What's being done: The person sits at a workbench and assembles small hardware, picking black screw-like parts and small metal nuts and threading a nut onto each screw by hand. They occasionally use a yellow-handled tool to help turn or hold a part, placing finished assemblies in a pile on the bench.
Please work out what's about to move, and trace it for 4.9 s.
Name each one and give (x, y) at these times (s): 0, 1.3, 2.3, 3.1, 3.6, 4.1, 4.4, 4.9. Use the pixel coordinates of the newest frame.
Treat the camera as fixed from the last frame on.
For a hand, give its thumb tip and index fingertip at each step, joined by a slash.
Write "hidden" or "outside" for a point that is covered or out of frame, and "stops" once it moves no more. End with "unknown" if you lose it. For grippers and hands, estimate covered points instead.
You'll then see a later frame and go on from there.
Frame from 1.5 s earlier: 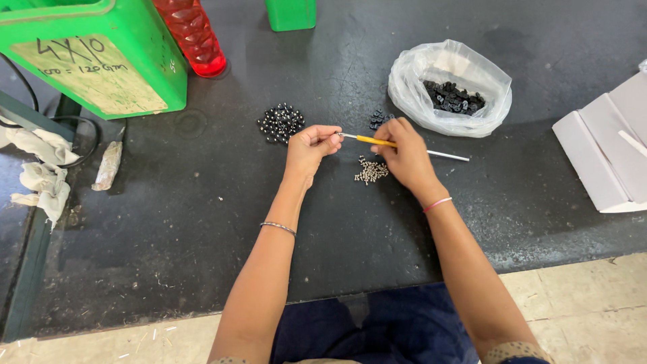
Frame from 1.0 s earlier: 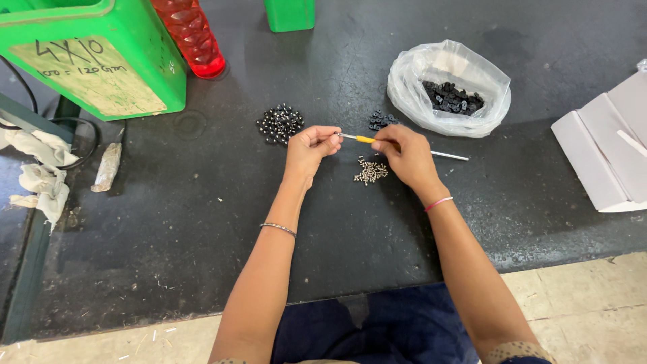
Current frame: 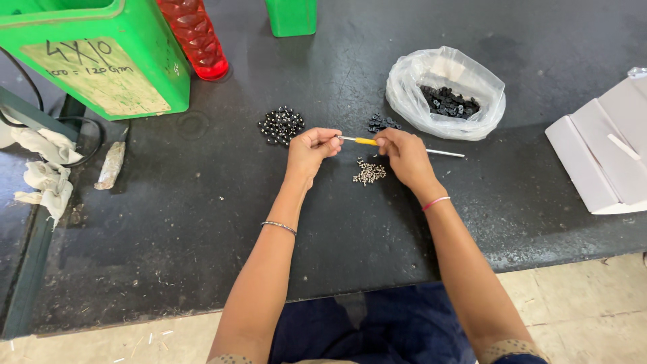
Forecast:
yellow-handled metal tool: (401, 147) (402, 144) (402, 144) (407, 142) (447, 147) (446, 153) stops
small black plastic part: hidden hidden hidden hidden hidden hidden (391, 141) (353, 141)
left hand: (338, 140)/(339, 133) (342, 142)/(343, 135) (341, 144)/(344, 135) (333, 135)/(333, 125) (280, 124)/(279, 111) (315, 128)/(316, 117) (351, 138)/(352, 134) (351, 144)/(349, 137)
right hand: (381, 141)/(378, 139) (383, 144)/(382, 137) (383, 145)/(382, 138) (386, 137)/(386, 132) (421, 133)/(425, 124) (411, 144)/(416, 138) (395, 144)/(399, 137) (366, 159)/(361, 153)

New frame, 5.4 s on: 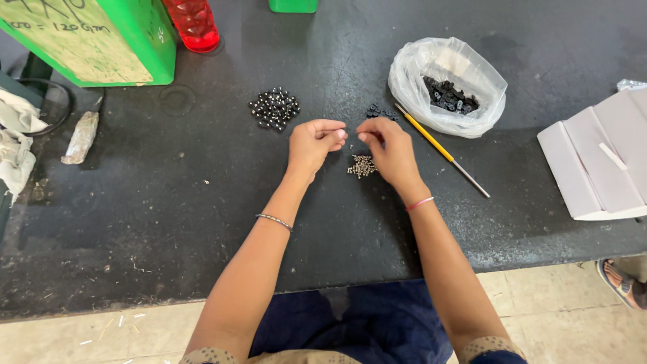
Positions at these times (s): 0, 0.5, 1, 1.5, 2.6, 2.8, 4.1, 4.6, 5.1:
small black plastic part: (346, 130) (350, 130) (355, 132) (357, 133) (343, 118) (344, 119) (360, 136) hidden hidden
left hand: (342, 132)/(344, 126) (346, 132)/(346, 128) (350, 134)/(350, 129) (353, 136)/(354, 130) (341, 125)/(342, 115) (343, 126)/(342, 118) (358, 140)/(357, 135) (274, 106)/(270, 94) (326, 121)/(326, 115)
right hand: (362, 136)/(363, 128) (365, 132)/(364, 123) (361, 136)/(363, 130) (361, 136)/(363, 131) (356, 148)/(352, 143) (356, 147)/(355, 143) (364, 135)/(366, 131) (388, 133)/(388, 125) (387, 156)/(393, 148)

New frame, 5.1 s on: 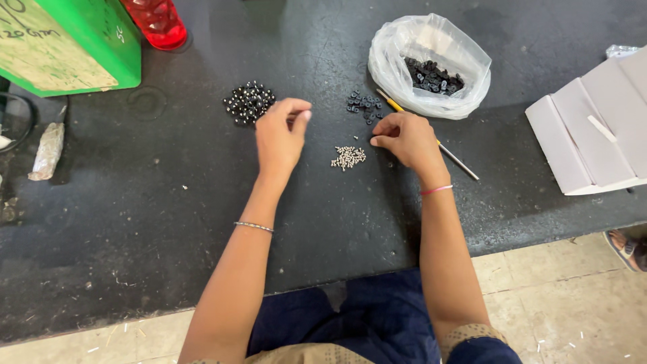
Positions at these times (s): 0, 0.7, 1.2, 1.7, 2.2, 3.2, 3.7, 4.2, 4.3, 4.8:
small black plastic part: (372, 136) (321, 112) (322, 113) (333, 119) (337, 120) (327, 109) (326, 109) (336, 117) stops
left hand: (307, 112)/(307, 105) (320, 118)/(318, 107) (320, 118)/(321, 109) (330, 123)/(330, 117) (335, 125)/(332, 119) (323, 112)/(320, 108) (325, 117)/(324, 106) (334, 124)/(332, 119) stops
right hand: (374, 143)/(379, 134) (339, 145)/(344, 139) (343, 148)/(345, 143) (350, 123)/(349, 115) (344, 125)/(344, 120) (344, 140)/(349, 132) (342, 143)/(347, 140) (349, 120)/(348, 111) (349, 120)/(348, 113) (346, 122)/(349, 117)

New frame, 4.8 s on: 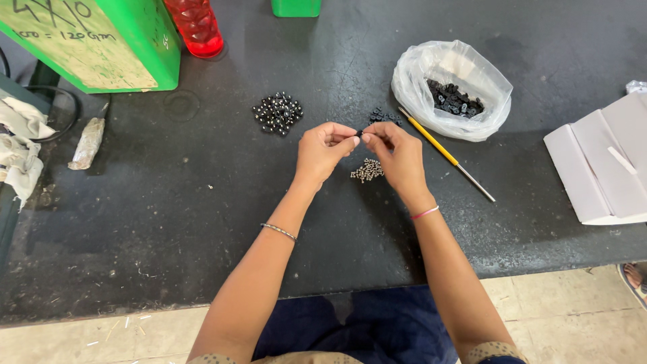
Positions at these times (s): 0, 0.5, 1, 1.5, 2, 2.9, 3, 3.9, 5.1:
small black plastic part: (360, 133) (361, 137) (316, 111) hidden hidden hidden hidden hidden hidden
left hand: (355, 140)/(354, 133) (358, 143)/(357, 137) (310, 115)/(309, 109) (292, 114)/(290, 103) (350, 140)/(348, 127) (342, 136)/(345, 130) (346, 137)/(348, 130) (357, 139)/(357, 134) (362, 142)/(362, 133)
right hand: (366, 137)/(368, 132) (369, 138)/(369, 128) (405, 117)/(405, 106) (392, 138)/(392, 129) (384, 146)/(386, 139) (367, 157)/(365, 152) (375, 139)/(374, 138) (368, 137)/(366, 132) (372, 135)/(369, 131)

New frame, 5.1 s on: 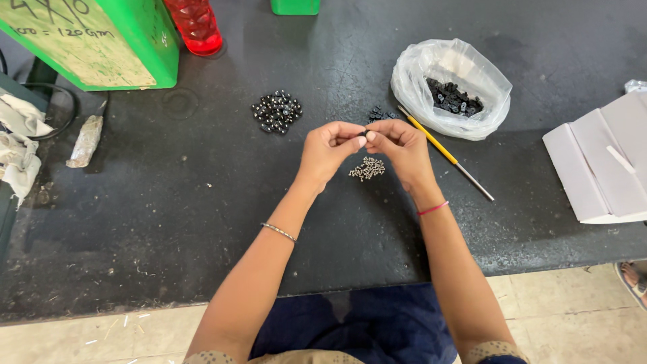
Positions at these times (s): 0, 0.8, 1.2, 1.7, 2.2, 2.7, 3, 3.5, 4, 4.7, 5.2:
small black plastic part: (365, 133) (343, 118) (349, 126) (359, 132) (363, 137) (324, 113) hidden hidden hidden hidden hidden
left hand: (362, 140)/(362, 131) (340, 125)/(342, 115) (347, 131)/(348, 123) (355, 137)/(353, 134) (359, 142)/(357, 137) (318, 117)/(316, 111) (273, 108)/(272, 103) (295, 109)/(292, 100) (346, 136)/(343, 130) (347, 134)/(347, 130) (354, 138)/(353, 134)
right hand: (372, 134)/(369, 129) (354, 169)/(353, 165) (373, 135)/(374, 131) (367, 135)/(367, 129) (368, 143)/(369, 131) (381, 129)/(383, 120) (395, 129)/(398, 122) (388, 125)/(393, 123) (356, 147)/(359, 138) (368, 137)/(365, 129) (362, 140)/(365, 133)

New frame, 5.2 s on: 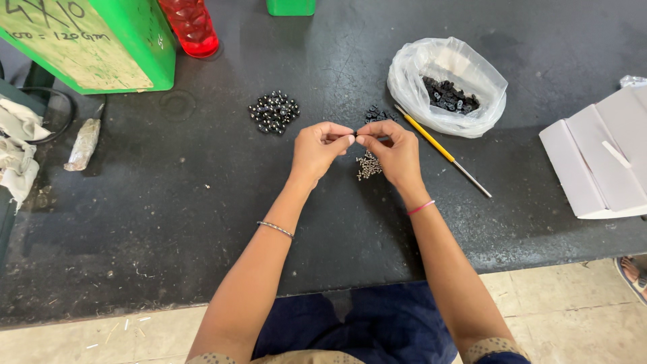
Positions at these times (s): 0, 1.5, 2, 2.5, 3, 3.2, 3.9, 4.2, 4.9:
small black plastic part: (355, 133) (343, 122) (354, 128) (360, 133) (361, 135) (352, 128) hidden hidden hidden
left hand: (352, 138)/(351, 133) (341, 128)/(342, 118) (350, 135)/(349, 130) (356, 139)/(355, 134) (358, 142)/(357, 137) (347, 132)/(345, 125) (282, 112)/(280, 105) (346, 131)/(344, 118) (345, 134)/(344, 126)
right hand: (360, 139)/(363, 132) (359, 163)/(359, 157) (366, 134)/(366, 129) (365, 136)/(366, 133) (367, 139)/(365, 133) (368, 133)/(369, 121) (399, 133)/(402, 123) (387, 136)/(386, 129) (376, 154)/(374, 145)

